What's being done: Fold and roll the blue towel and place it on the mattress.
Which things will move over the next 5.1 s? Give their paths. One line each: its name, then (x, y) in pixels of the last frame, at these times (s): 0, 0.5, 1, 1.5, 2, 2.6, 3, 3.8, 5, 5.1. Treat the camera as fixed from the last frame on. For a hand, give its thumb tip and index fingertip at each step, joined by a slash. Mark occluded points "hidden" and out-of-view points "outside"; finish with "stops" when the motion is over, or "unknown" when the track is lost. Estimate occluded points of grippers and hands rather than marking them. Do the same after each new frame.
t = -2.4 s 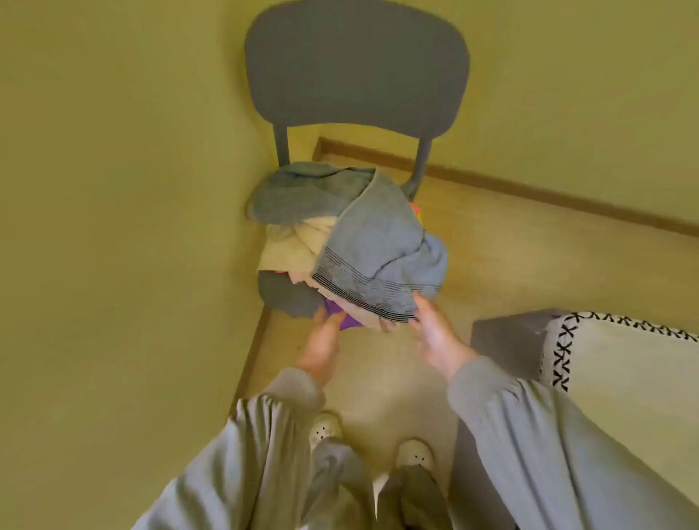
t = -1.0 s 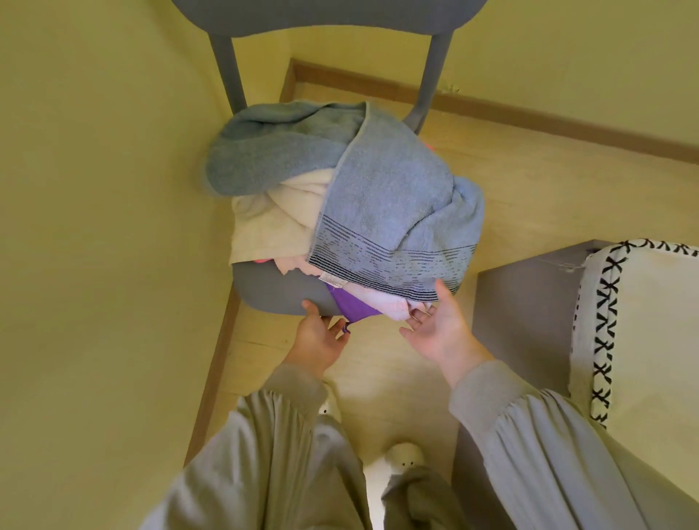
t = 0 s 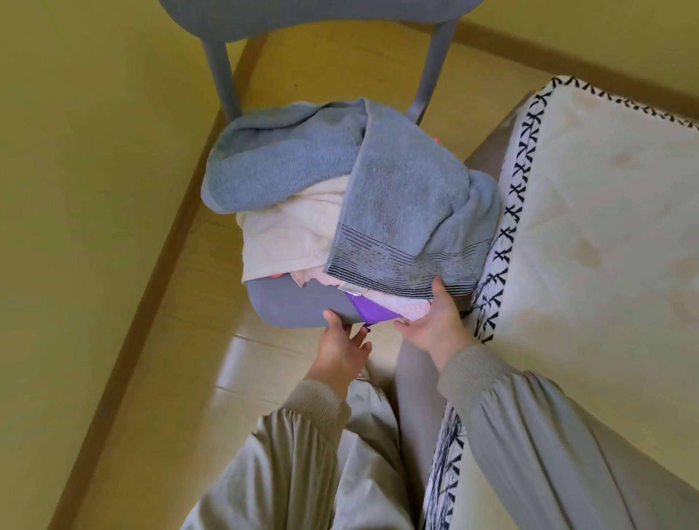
blue towel with dark stripes: (382, 191) (387, 213) (389, 196) (395, 198) (460, 243) (517, 228) (664, 326) hidden hidden hidden
gray plastic chair: (333, 158) (331, 133) stops
left hand: (332, 307)/(351, 310) (344, 321)/(347, 325) (375, 249)/(358, 204) (374, 248)/(384, 223) (461, 282)/(496, 218) (500, 406)/(629, 218) unknown
right hand: (424, 272)/(415, 284) (449, 284)/(464, 302) (413, 253)/(424, 206) (404, 255)/(416, 213) (489, 327)/(505, 244) outside unknown

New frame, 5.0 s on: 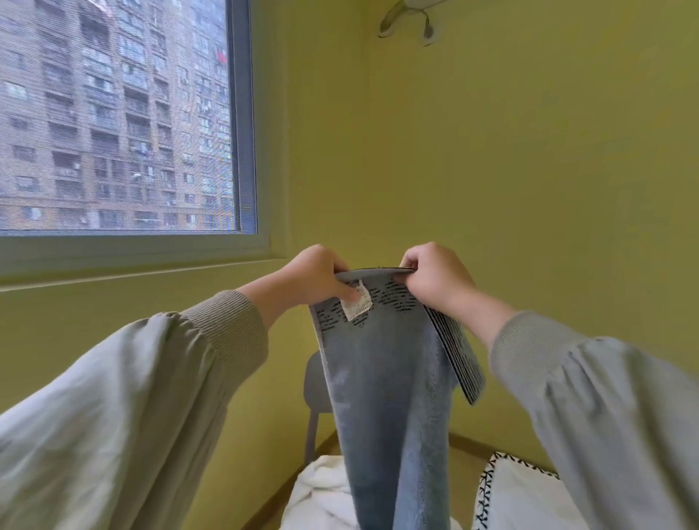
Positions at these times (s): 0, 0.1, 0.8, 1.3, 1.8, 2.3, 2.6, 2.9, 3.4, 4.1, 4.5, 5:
blue towel with dark stripes: (388, 393) (390, 396) (383, 402) (474, 375) (640, 360) (592, 423) (564, 438) (544, 516) outside outside stops
left hand: (360, 297)/(346, 292) (362, 295)/(343, 294) (326, 261)/(312, 275) (386, 177)/(388, 182) (468, 145)/(475, 141) (488, 281)/(501, 280) (488, 313)/(490, 321) (468, 395)/(471, 400) (466, 493)/(477, 492) outside outside outside
right hand: (407, 276)/(403, 281) (431, 283)/(416, 285) (488, 272)/(487, 280) (583, 145)/(583, 152) outside (668, 283)/(649, 271) (638, 315)/(634, 322) (618, 418)/(621, 428) outside outside outside outside

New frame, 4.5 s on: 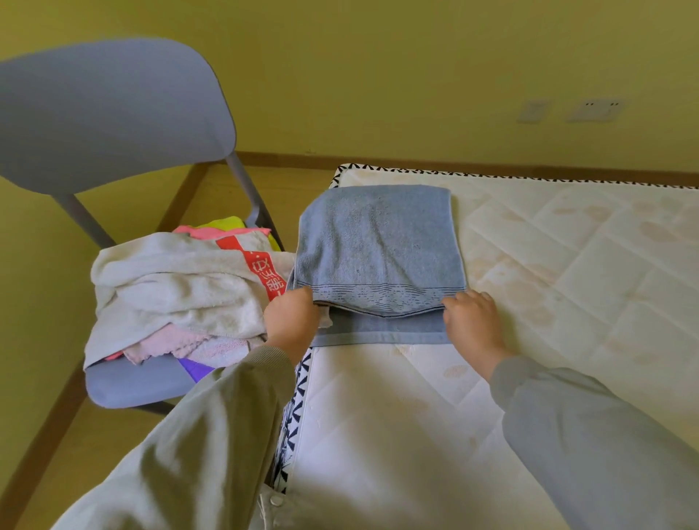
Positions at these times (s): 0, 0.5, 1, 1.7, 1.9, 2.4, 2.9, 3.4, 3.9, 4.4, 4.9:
blue towel with dark stripes: (379, 260) (379, 259) (377, 262) (377, 266) (378, 265) (380, 246) (422, 148) (451, 52) (415, 245) (408, 273) (406, 273)
left hand: (303, 303)/(307, 304) (316, 288)/(323, 285) (318, 320)/(315, 318) (296, 341)/(296, 334) (300, 335)/(291, 342) (306, 264)/(309, 275) (284, 17)/outside outside (332, 300)/(343, 286) (321, 330)/(318, 334) (356, 279)/(353, 266)
right hand: (465, 335)/(456, 328) (454, 298)/(446, 288) (452, 323)/(445, 315) (471, 334)/(469, 332) (467, 328)/(472, 329) (461, 246)/(453, 256) (617, 12)/(601, 23) outside (507, 291)/(502, 296) (489, 343)/(510, 323) (416, 291)/(425, 266)

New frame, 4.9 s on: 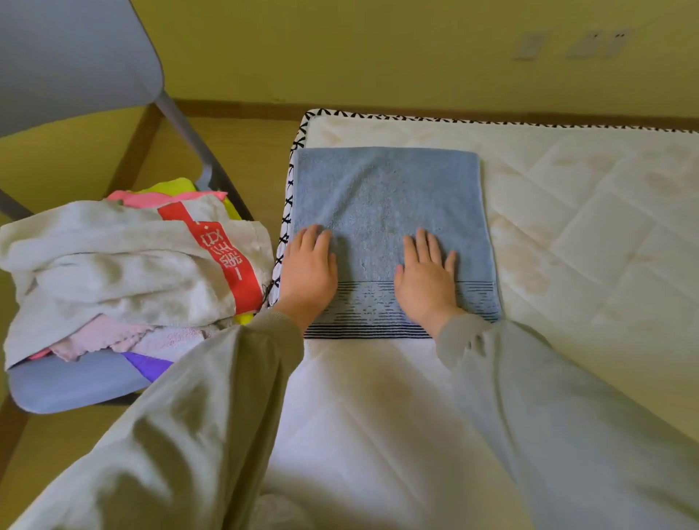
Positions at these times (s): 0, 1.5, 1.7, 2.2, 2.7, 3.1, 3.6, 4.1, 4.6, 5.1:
blue towel with dark stripes: (388, 238) (388, 238) (388, 238) (388, 238) (388, 238) (388, 238) (388, 238) (387, 237) (371, 231) (364, 231)
left hand: (328, 249)/(325, 234) (344, 249)/(323, 217) (344, 249)/(325, 216) (370, 195)/(376, 163) (372, 194)/(370, 158) (385, 224)/(375, 192) (377, 256)/(373, 221) (381, 254)/(380, 219) (335, 204)/(331, 163) (199, 1)/outside
right hand: (398, 261)/(408, 232) (390, 183)/(404, 156) (397, 198)/(406, 174) (407, 199)/(418, 175) (407, 200)/(418, 174) (407, 201)/(418, 175) (457, 207)/(487, 191) (455, 212)/(459, 209) (401, 129)/(400, 131) outside

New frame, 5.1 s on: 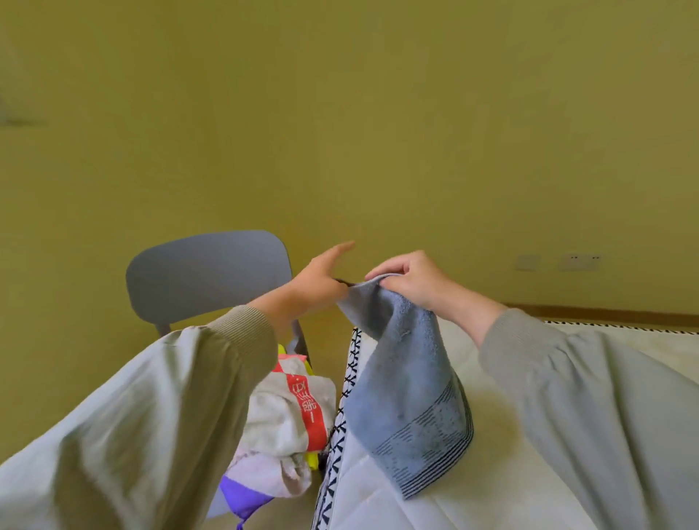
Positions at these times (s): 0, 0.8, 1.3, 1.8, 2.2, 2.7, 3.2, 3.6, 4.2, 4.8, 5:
blue towel with dark stripes: (406, 382) (318, 369) (283, 368) (319, 395) (350, 394) (408, 458) (406, 446) (409, 400) (411, 420) (410, 427) (410, 427)
left hand: (345, 287)/(354, 242) (235, 218)/(242, 235) (145, 218)/(167, 249) (139, 260)/(160, 273) (211, 295)/(204, 305) (304, 360)/(294, 383) (318, 354)/(325, 355) (323, 338)/(335, 345) (331, 440)/(321, 429) (321, 461)/(321, 451) (334, 452)/(322, 444)
right hand: (384, 281)/(366, 278) (386, 283)/(388, 292) (455, 287)/(446, 294) (453, 259)/(468, 253) (505, 272)/(506, 273) (519, 361)/(508, 362) (486, 358)/(483, 360) (485, 352)/(486, 344) (498, 438)/(503, 428) (500, 451)/(516, 459) (493, 446)/(500, 452)

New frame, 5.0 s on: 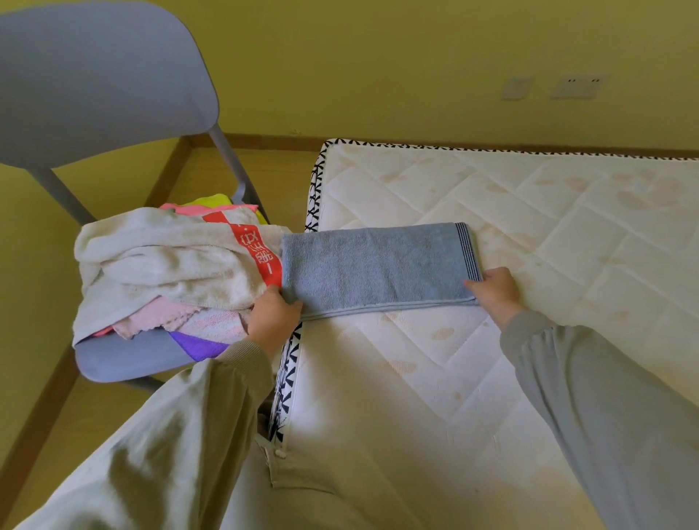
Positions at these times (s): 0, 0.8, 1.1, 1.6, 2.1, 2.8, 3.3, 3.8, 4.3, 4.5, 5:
blue towel with dark stripes: (380, 270) (403, 282) (403, 282) (403, 282) (403, 282) (403, 282) (392, 278) (378, 244) (329, 208) (300, 241) (213, 296)
left hand: (298, 300)/(285, 294) (349, 281)/(354, 255) (357, 281)/(352, 257) (358, 280)/(352, 255) (347, 277)/(324, 249) (333, 262)/(326, 259) (332, 242)/(331, 243) (332, 221)/(315, 223) (242, 91)/(234, 85) (189, 65)/(183, 30) (75, 59)/(74, 9)
right hand: (464, 281)/(470, 285) (401, 257)/(402, 239) (374, 272)/(378, 249) (373, 257)/(376, 230) (398, 262)/(403, 241) (398, 262)/(402, 239) (379, 244)/(357, 220) (360, 183)/(380, 186) (371, 91)/(371, 73) (355, 67)/(355, 46) (343, 63)/(299, 19)

